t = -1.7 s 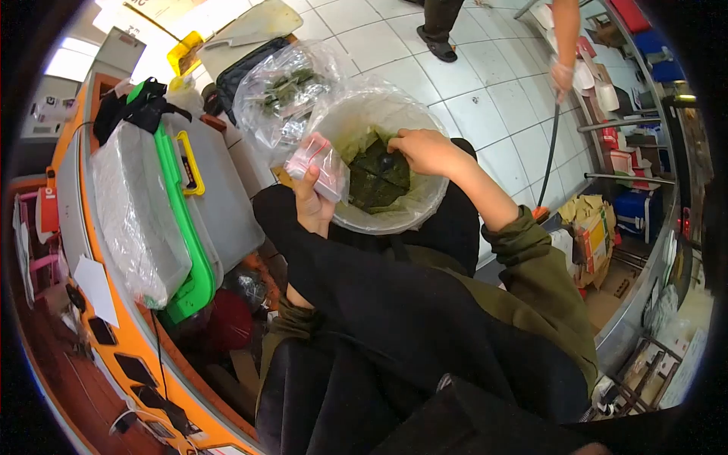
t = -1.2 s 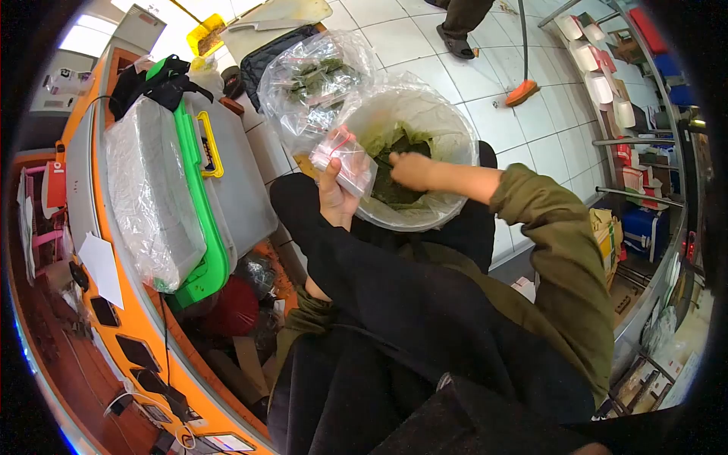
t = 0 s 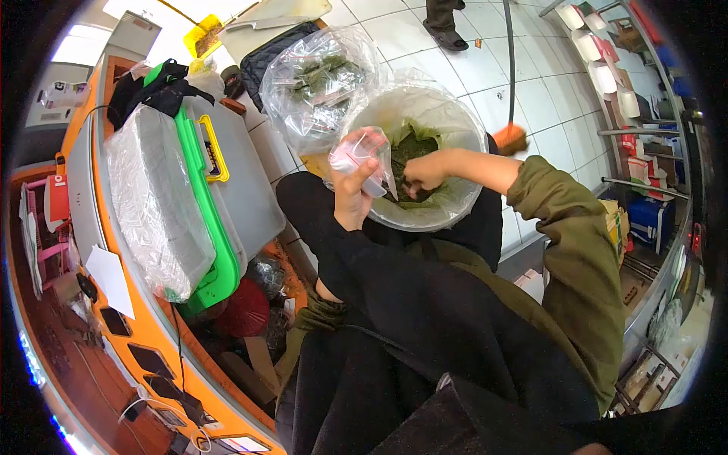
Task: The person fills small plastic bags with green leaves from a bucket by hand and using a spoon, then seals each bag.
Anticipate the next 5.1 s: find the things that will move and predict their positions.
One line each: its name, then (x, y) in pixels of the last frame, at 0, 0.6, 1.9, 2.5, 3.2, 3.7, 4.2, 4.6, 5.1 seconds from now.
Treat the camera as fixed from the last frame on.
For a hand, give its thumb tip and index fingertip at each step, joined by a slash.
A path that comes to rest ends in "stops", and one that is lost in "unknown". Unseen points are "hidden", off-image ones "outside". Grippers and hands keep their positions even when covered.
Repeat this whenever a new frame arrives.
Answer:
stack of small plastic zip bags: (353, 163) (366, 159) (371, 156) (386, 155) (380, 163) (371, 164) (376, 170) stops
long black spoon: (405, 185) (413, 134) (435, 111) (453, 166) hidden hidden hidden hidden hidden
small clear zip bag: (373, 151) (393, 149) (396, 142) (412, 147) (409, 149) (413, 151) (413, 159) (413, 160) (594, 46)
left hand: (374, 161)/(363, 129) (402, 154)/(382, 125) (405, 151)/(385, 126) (415, 159)/(393, 137) (417, 161)/(391, 148) (399, 148)/(396, 144) (404, 156)/(403, 155) (404, 157)/(400, 157) (377, 156)/(378, 130)
right hand: (416, 194)/(416, 197) (414, 147)/(415, 150) (438, 116)/(436, 121) (454, 171)/(461, 172) (431, 141)/(432, 134) (429, 145)/(430, 145) (425, 155)/(428, 156) (415, 163)/(416, 161) (577, 101)/(583, 69)

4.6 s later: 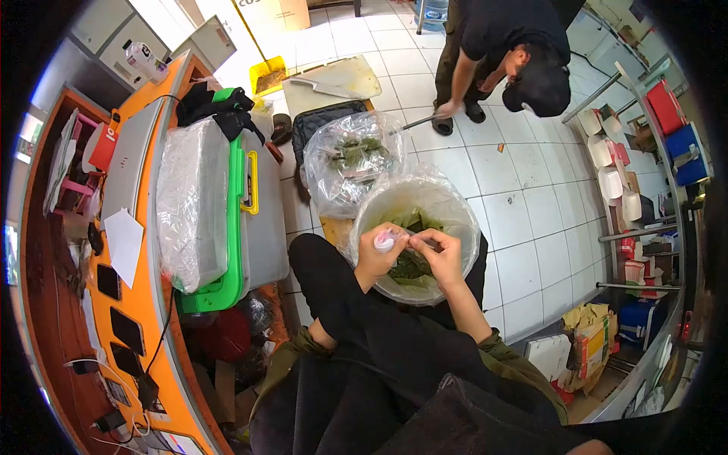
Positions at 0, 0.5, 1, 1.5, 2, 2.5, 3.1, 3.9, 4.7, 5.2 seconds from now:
stack of small plastic zip bags: (383, 241) (384, 243) (358, 242) (371, 257) (356, 244) (382, 257) (373, 241) (373, 228) (361, 227) (368, 227)
small clear zip bag: (412, 240) (555, 155) hidden hidden hidden hidden hidden hidden hidden hidden
small clear zip bag: hidden hidden hidden hidden (408, 225) (403, 258) (398, 241) (402, 221) (378, 215) (390, 219)
left hand: (405, 236)/(402, 236) (384, 229)/(390, 210) (380, 233)/(368, 222) (387, 250)/(389, 236) (382, 240)/(382, 225) (399, 255)/(396, 249) (397, 244)/(394, 245) (387, 223)/(383, 206) (386, 223)/(373, 204) (396, 227)/(384, 208)
right hand: (413, 243)/(414, 241) (535, 199)/(544, 174) (387, 240)/(388, 227) (400, 244)/(392, 231) (425, 228)/(428, 221) (410, 262)/(412, 254) (403, 255)/(408, 252) (417, 236)/(425, 241) (397, 261)/(393, 256) (423, 247)/(424, 245)

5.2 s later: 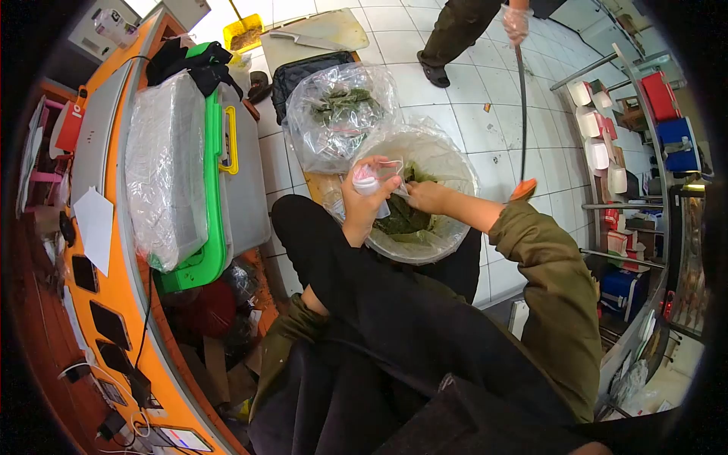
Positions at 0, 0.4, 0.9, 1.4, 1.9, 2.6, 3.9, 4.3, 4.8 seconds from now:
stack of small plastic zip bags: (366, 181) (368, 183) (370, 181) (380, 184) (391, 186) (378, 190) (367, 189) stops
long black spoon: (402, 192) (405, 195) (412, 197) (470, 145) (454, 205) hidden hidden hidden hidden
small clear zip bag: (390, 172) (389, 171) (390, 167) (402, 172) (413, 179) (409, 184) (395, 189) (399, 188) (404, 188)
left hand: (398, 180)/(384, 160) (399, 177)/(385, 157) (400, 176)/(385, 155) (406, 180)/(394, 162) (415, 191)/(398, 169) (406, 191)/(396, 176) (389, 178)/(387, 179) (374, 172)/(374, 172) (335, 172)/(334, 168)
right hand: (417, 203)/(418, 200) (416, 212)/(420, 209) (408, 205)/(409, 214) (481, 131)/(471, 133) (447, 207)/(441, 203) (424, 184)/(425, 182) (400, 191)/(401, 188) (409, 188)/(404, 182) (418, 178)/(416, 176)

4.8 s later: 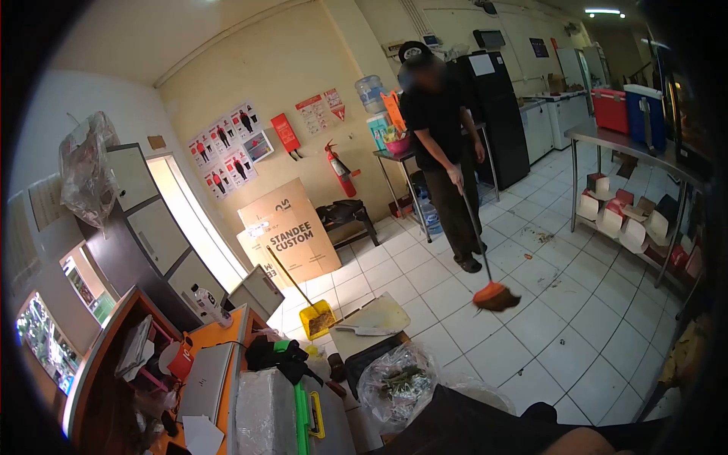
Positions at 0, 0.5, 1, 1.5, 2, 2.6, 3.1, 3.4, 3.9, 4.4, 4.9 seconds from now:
stack of small plastic zip bags: (414, 435) (414, 433) (376, 449) outside outside outside outside (394, 453) (411, 446) (399, 454) (407, 452)
small clear zip bag: (440, 430) (445, 428) (388, 361) hidden hidden hidden hidden hidden hidden hidden hidden
small clear zip bag: hidden hidden hidden hidden (403, 449) (416, 438) (411, 450) (409, 453) (426, 438) (415, 439) (422, 436)
left hand: (408, 429)/(407, 427) (433, 426)/(435, 424) (376, 443)/(375, 430) (387, 453)/(385, 443) (391, 454)/(388, 453) (360, 452)/(353, 453) outside/(410, 454) outside/(413, 454) (419, 447)/(412, 448) (405, 445)/(400, 437) (427, 442)/(412, 425)
right hand: (448, 420)/(449, 419) (455, 416)/(452, 422) (402, 395)/(397, 373) (400, 444)/(403, 444) outside/(401, 452) (417, 432)/(421, 432) (419, 450)/(424, 446) outside/(418, 454) (430, 437)/(439, 439) (428, 434)/(439, 436) (436, 426)/(441, 438)

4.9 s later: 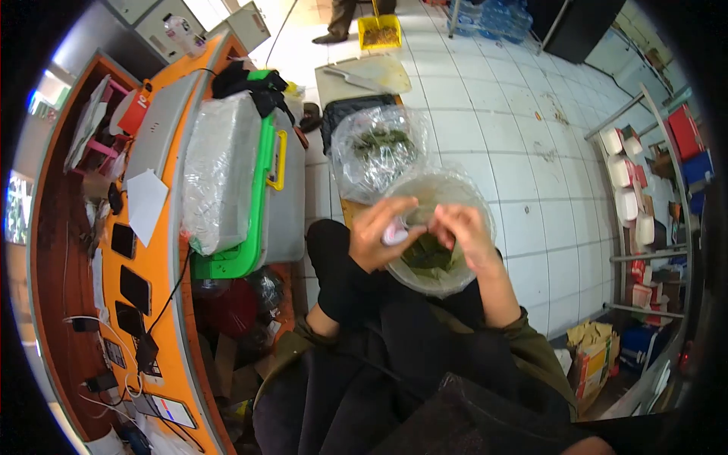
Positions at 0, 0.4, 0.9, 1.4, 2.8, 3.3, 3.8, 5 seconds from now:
stack of small plastic zip bags: (395, 233) (371, 213) (384, 221) (385, 215) (388, 216) (390, 216) (393, 216) (397, 218)
long black spoon: hidden hidden (422, 244) (438, 234) (433, 241) (436, 241) (441, 253) (432, 248)
small clear zip bag: (419, 217) (383, 199) (396, 206) (403, 202) (406, 199) (407, 202) (412, 205) (415, 208)
left hand: (420, 228)/(415, 198) (378, 192)/(379, 178) (389, 209)/(396, 191) (406, 211)/(400, 189) (409, 209)/(404, 193) (412, 211)/(407, 195) (416, 214)/(410, 196) (421, 218)/(414, 199)
right hand: (438, 212)/(436, 230) (441, 226)/(435, 216) (435, 232)/(433, 228) (439, 258)/(441, 256) (435, 250)/(431, 254) (435, 256)/(436, 262) (443, 261)/(439, 268) (431, 258)/(431, 267)

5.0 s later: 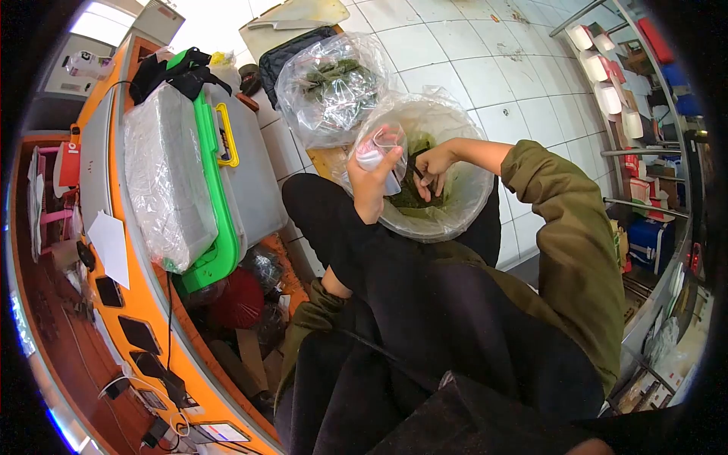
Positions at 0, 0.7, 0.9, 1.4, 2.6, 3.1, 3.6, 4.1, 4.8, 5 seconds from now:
stack of small plastic zip bags: (372, 156) (396, 158) (400, 159) (397, 159) (377, 167) (377, 174) (377, 174) (396, 167) (355, 189) (328, 195)
long black spoon: (420, 175) (485, 110) (496, 130) (473, 163) hidden hidden hidden hidden hidden hidden
small clear zip bag: (390, 139) (418, 151) (422, 152) (420, 151) (414, 154) (415, 158) (420, 163) (430, 167) (441, 134) (652, 104)
left hand: (400, 149)/(385, 129) (421, 163)/(406, 142) (424, 162)/(408, 141) (424, 163)/(406, 142) (406, 160)/(399, 153) (404, 163)/(400, 160) (409, 165)/(405, 162) (426, 161)/(420, 162) (362, 173)/(352, 149) (323, 181)/(317, 151)
right hand: (422, 187)/(424, 197) (482, 105)/(472, 96) (492, 126)/(489, 110) (471, 167)/(468, 151) (431, 153)/(434, 151) (429, 156)/(436, 157) (435, 159)/(437, 160) (444, 163)/(446, 163) (454, 123)/(444, 128) (643, 126)/(630, 104)

